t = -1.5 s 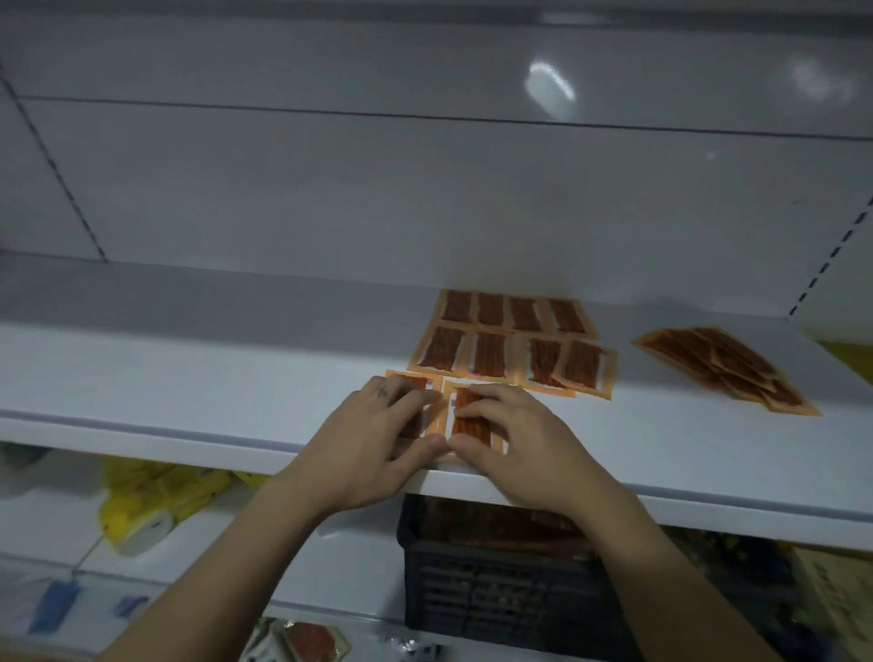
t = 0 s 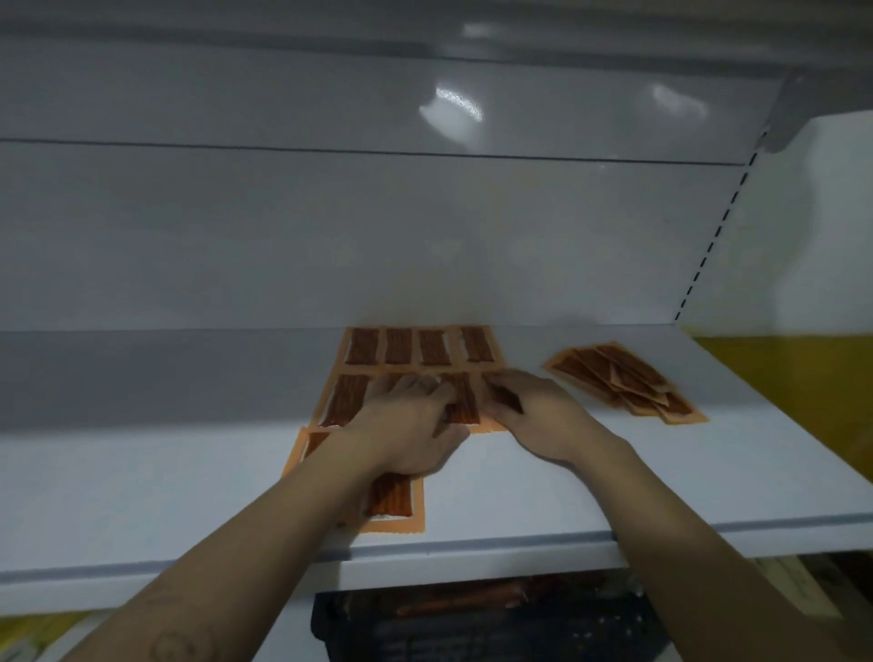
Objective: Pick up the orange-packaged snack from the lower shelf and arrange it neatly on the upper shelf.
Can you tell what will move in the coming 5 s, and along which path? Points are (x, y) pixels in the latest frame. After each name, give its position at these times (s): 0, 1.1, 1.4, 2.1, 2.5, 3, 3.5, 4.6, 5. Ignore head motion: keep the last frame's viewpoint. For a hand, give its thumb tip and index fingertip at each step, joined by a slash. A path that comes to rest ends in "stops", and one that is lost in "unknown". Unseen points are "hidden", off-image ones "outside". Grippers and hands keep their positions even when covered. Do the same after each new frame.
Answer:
stack of orange snack packets: (625, 381) (594, 352) (621, 355) (486, 353) (439, 361) (378, 368) (386, 375) (452, 370) (399, 361)
orange snack packet: hidden hidden hidden hidden (485, 361) (482, 470) (463, 477) stops
orange snack packet: hidden hidden hidden hidden hidden hidden (424, 380) (532, 476) (532, 476)
left hand: (463, 425)/(450, 396) (593, 406)/(574, 367) (628, 338)/(606, 348) (509, 330)/(524, 334) (472, 375)/(475, 359) (406, 373)/(398, 358) (424, 385)/(422, 371) (491, 394)/(469, 361) (406, 347)/(425, 332)
right hand: (486, 404)/(486, 378) (613, 372)/(603, 343) (609, 357)/(607, 322) (500, 369)/(493, 323) (481, 361)/(481, 349) (460, 466)/(479, 418) (472, 366)/(485, 368) (503, 353)/(529, 351) (445, 338)/(451, 332)

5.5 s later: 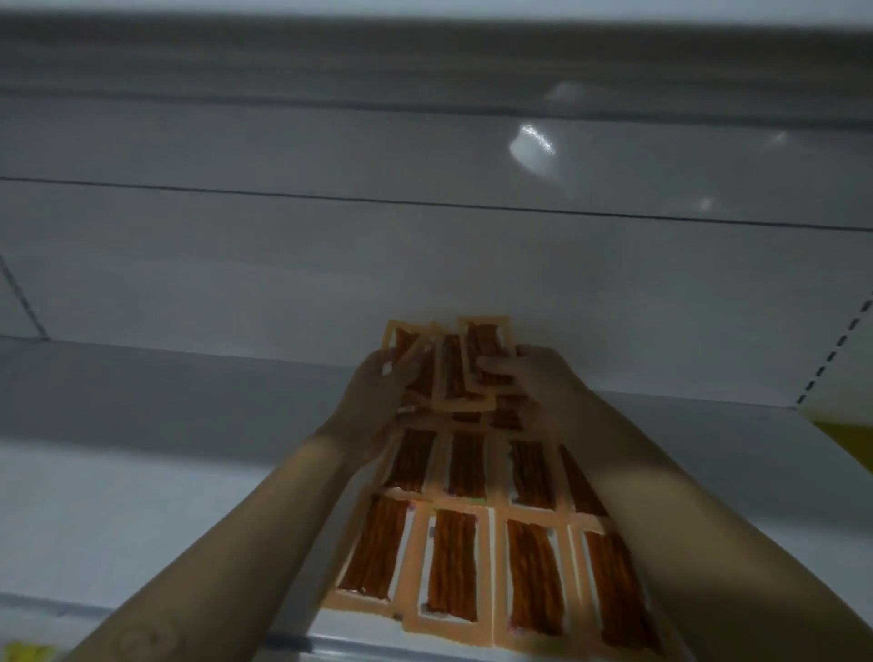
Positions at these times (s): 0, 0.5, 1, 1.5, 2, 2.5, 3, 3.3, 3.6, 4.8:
stack of orange snack packets: (420, 363) (408, 355) (395, 348) (442, 371) (439, 398) (430, 395) stops
orange snack packet: (487, 354) (498, 373) (531, 382) (552, 393) (572, 404) (555, 405) stops
left hand: (420, 360)/(418, 354) (424, 375)/(396, 364) (379, 358)/(374, 367) (435, 375)/(424, 374) (444, 410)/(448, 383) (436, 416)/(441, 400) (461, 422)/(472, 392) (459, 422)/(467, 394) (454, 413)/(459, 377) (415, 374)/(399, 323)
right hand: (472, 368)/(476, 365) (485, 387)/(490, 382) (515, 386)/(532, 384) (483, 356)/(500, 362) (573, 385)/(584, 389) (533, 415)/(532, 398) (505, 425)/(505, 397) (508, 428)/(512, 396) (534, 400)/(533, 375) (436, 363)/(448, 289)

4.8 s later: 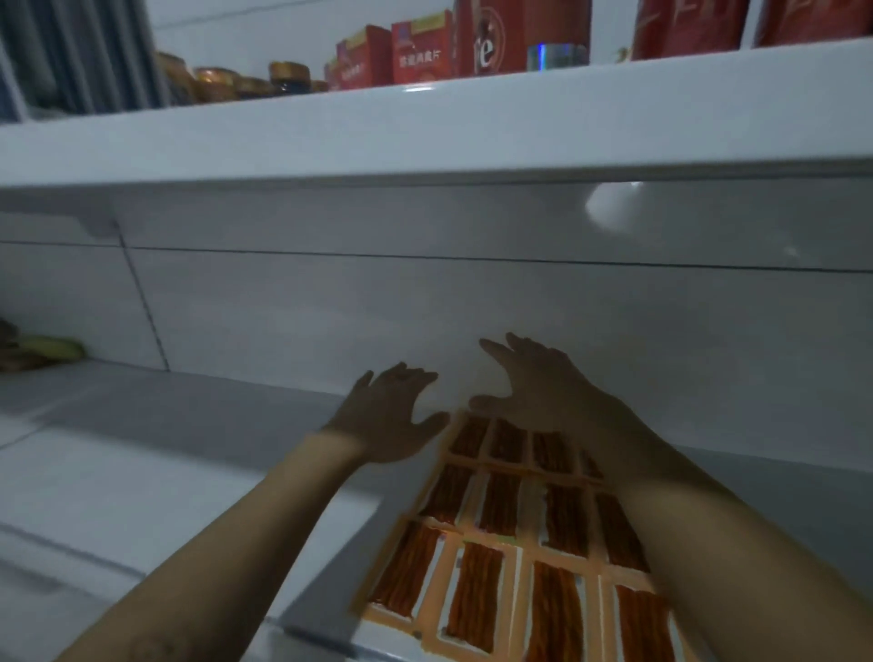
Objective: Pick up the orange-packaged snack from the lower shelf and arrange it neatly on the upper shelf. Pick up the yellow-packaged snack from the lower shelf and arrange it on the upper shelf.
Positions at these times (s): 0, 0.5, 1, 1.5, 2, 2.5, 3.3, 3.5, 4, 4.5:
left hand: (447, 408)/(436, 362) (204, 445)/(183, 394) outside outside outside outside outside outside outside outside
right hand: (466, 398)/(481, 332) (230, 434)/(251, 346) outside outside outside outside outside outside outside/(4, 358) outside

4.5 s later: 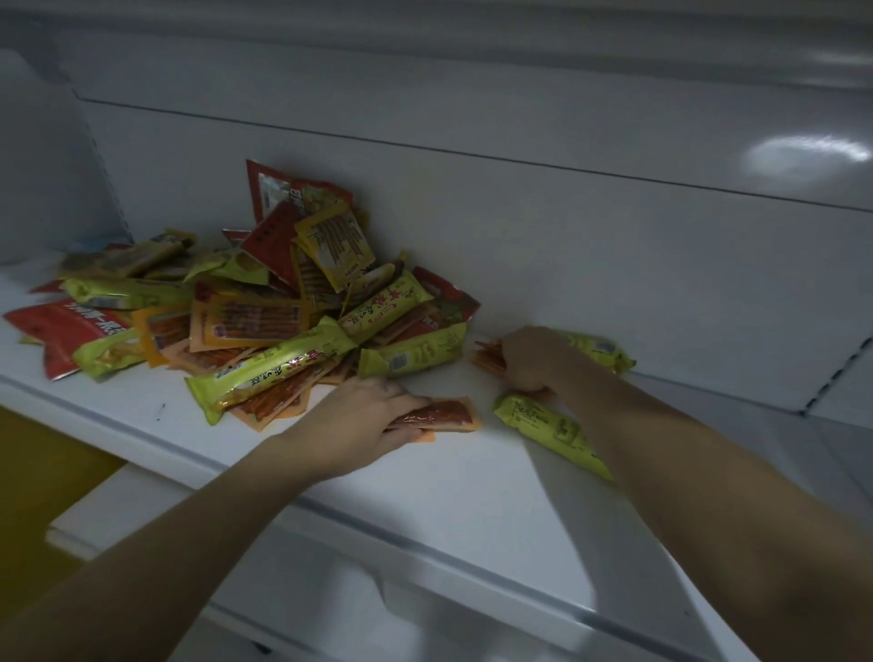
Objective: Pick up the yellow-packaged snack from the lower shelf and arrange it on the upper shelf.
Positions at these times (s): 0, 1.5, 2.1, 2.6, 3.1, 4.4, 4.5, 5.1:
small bunch of orange snack packets: (434, 416) (417, 424) (446, 418) (449, 411) (441, 402) outside outside outside
bunch of orange snack packets: (494, 358) (426, 320) (485, 307) (534, 307) (541, 341) outside outside outside
long yellow-green snack bar: (270, 369) (260, 354) (273, 400) (273, 400) (273, 400) hidden hidden hidden
left hand: (424, 425)/(438, 395) (281, 379)/(294, 352) (454, 447)/(436, 402) (447, 435)/(455, 385) (437, 411)/(444, 381) outside outside outside
right hand: (502, 376)/(514, 364) (438, 343)/(439, 309) (504, 331)/(511, 304) (561, 330)/(577, 299) (578, 367)/(598, 333) outside outside unknown

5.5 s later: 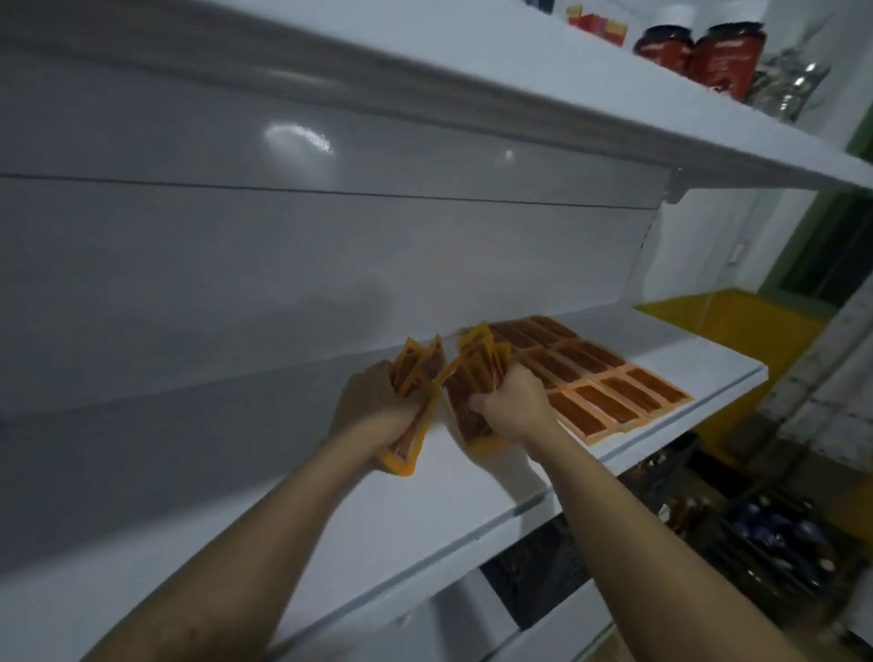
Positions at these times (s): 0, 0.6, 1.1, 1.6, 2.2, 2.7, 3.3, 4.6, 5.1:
small bunch of orange snack packets: (413, 399) (379, 390) (366, 389) (368, 400) (389, 386) (393, 376) (341, 391) (404, 392) (402, 366)
bunch of orange snack packets: (477, 386) (439, 360) (410, 365) (408, 379) (409, 367) (429, 338) (405, 365) (440, 369) (442, 354)
left hand: (421, 389)/(398, 396) (384, 363)/(361, 384) (381, 371)/(347, 380) (378, 385)/(352, 382) (408, 393)/(405, 386) (404, 370)/(396, 347) (380, 405)/(354, 378) (419, 372)/(410, 377) (383, 377)/(401, 355)
right hand: (471, 401)/(479, 387) (435, 363)/(439, 352) (402, 363)/(408, 353) (409, 367)/(403, 342) (410, 386)/(410, 340) (436, 366)/(426, 323) (405, 408)/(391, 369) (442, 357)/(444, 362) (444, 341)/(449, 353)

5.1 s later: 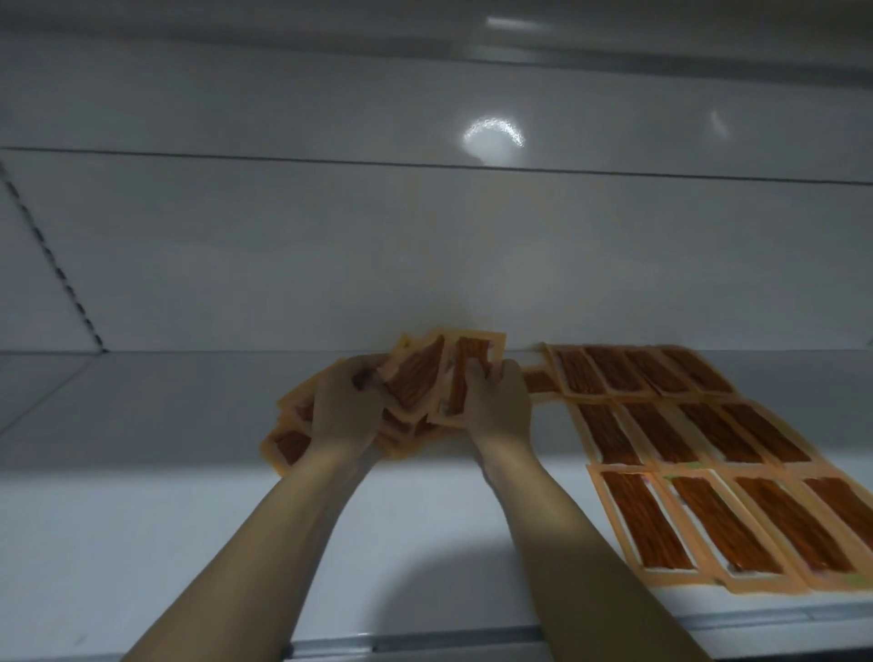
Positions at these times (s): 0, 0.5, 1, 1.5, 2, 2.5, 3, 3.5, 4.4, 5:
small bunch of orange snack packets: (413, 378) (410, 380) (374, 392) (378, 393) (376, 380) (288, 389) (315, 380) (409, 387) (542, 418) (565, 414)
orange snack packet: hidden hidden (442, 426) (442, 426) (442, 426) (414, 394) (416, 333) (474, 352) (620, 427) (637, 431)
left hand: (375, 387)/(402, 365) (421, 368)/(428, 366) (388, 386)/(400, 367) (401, 384)/(399, 335) (385, 337)/(414, 337) (315, 375)/(318, 357) (339, 358)/(344, 352) (432, 378)/(444, 363) (556, 412)/(560, 432) (579, 406)/(582, 401)
right hand: (475, 359)/(478, 376) (441, 339)/(421, 341) (450, 417)/(464, 408) (453, 419)/(513, 374) (391, 328)/(394, 308) (377, 417)/(424, 381) (403, 321)/(410, 336) (457, 334)/(460, 340) (601, 400)/(619, 386) (616, 372)/(617, 371)

